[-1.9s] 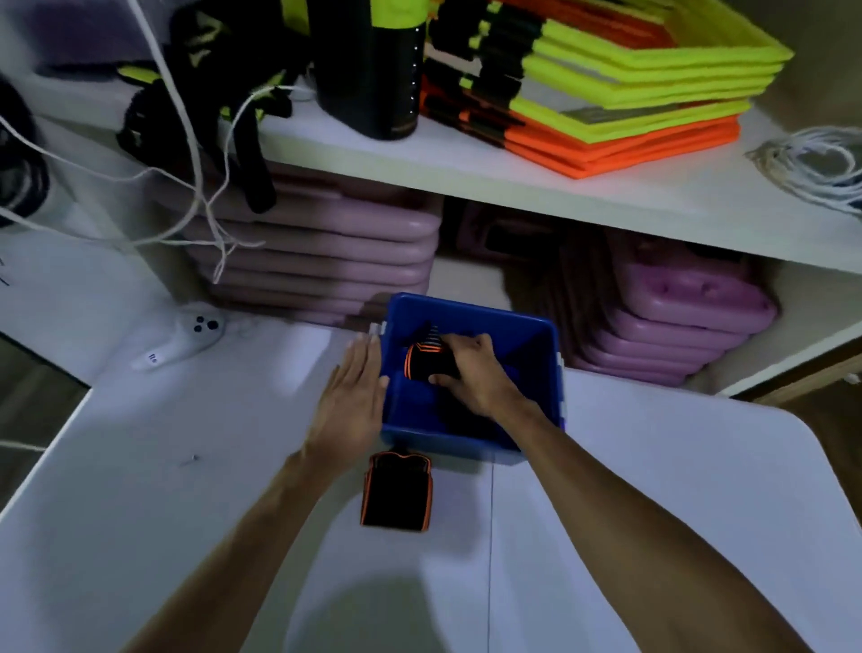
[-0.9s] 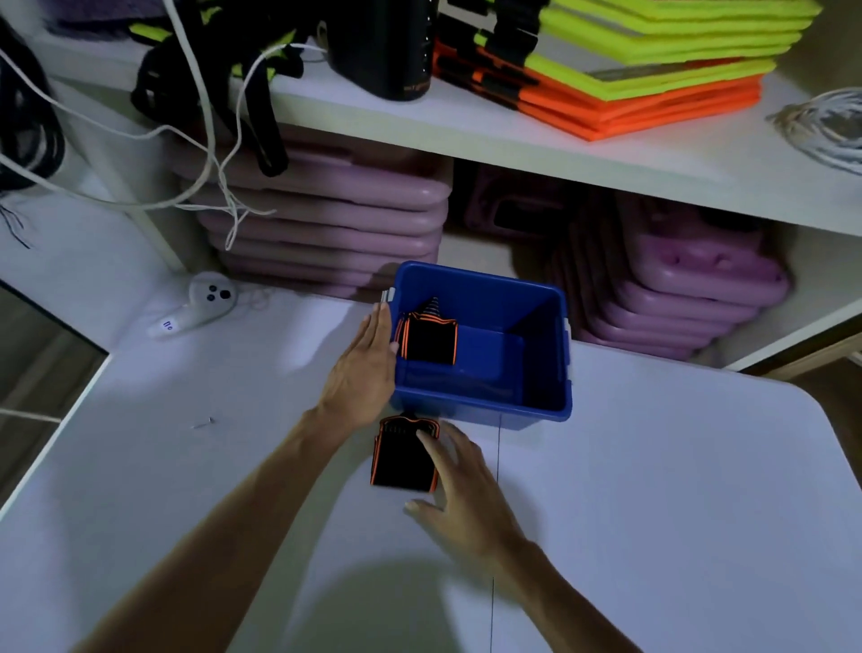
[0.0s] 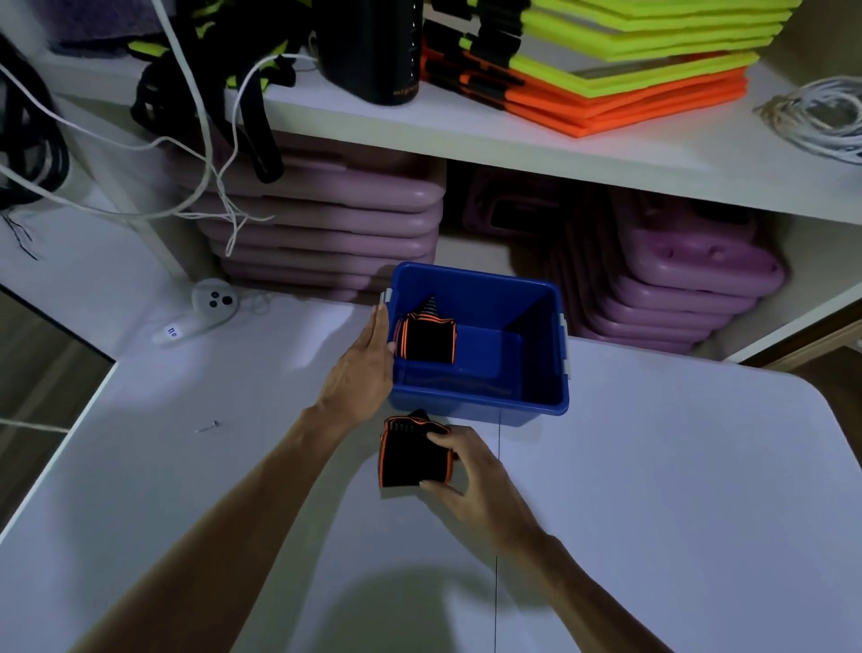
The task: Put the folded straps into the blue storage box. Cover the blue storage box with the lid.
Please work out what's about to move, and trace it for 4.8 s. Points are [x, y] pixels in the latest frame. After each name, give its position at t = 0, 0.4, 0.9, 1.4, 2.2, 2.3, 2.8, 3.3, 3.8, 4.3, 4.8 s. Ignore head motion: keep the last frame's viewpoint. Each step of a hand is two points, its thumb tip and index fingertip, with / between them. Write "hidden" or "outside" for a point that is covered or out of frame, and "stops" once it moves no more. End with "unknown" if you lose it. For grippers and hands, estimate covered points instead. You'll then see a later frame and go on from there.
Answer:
folded black strap with orange trim: [415, 452] [492, 330] [481, 338] [490, 331] hidden hidden hidden hidden hidden hidden hidden
blue box lid with black handle: hidden hidden hidden hidden hidden hidden hidden hidden outside [481, 397] [472, 335]
left hand: [392, 345]/[381, 300] [391, 345]/[380, 300] [393, 343]/[383, 297] [417, 325]/[393, 288] unknown
right hand: [422, 483]/[430, 434] [496, 367]/[511, 318] [492, 354]/[496, 327] [493, 328]/[509, 286] unknown

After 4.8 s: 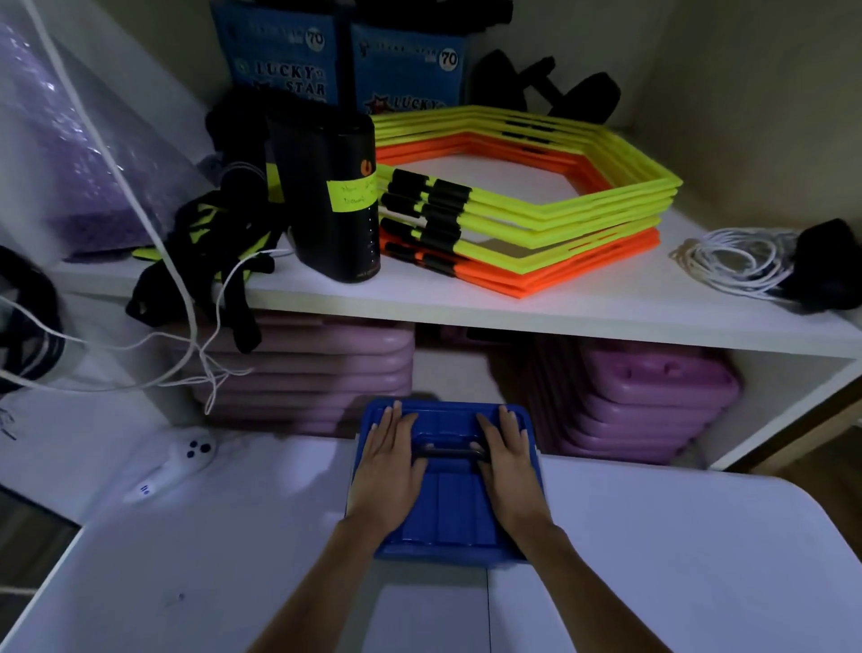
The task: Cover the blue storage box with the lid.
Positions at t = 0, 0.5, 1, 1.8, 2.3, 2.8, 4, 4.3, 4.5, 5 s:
left hand: [424, 450]/[412, 410] [418, 439]/[406, 403] [399, 452]/[365, 438] [365, 446]/[363, 447] [352, 457]/[360, 488] [367, 456]/[364, 462] [411, 465]/[383, 421] [413, 465]/[384, 422] [414, 466]/[382, 423] [406, 470]/[379, 429]
right hand: [485, 450]/[482, 411] [465, 451]/[472, 413] [464, 457]/[467, 418] [470, 457]/[472, 419] [466, 457]/[469, 418] [467, 457]/[469, 419] [511, 467]/[515, 457] [507, 472]/[535, 438] [490, 476]/[523, 433] [477, 465]/[495, 420]

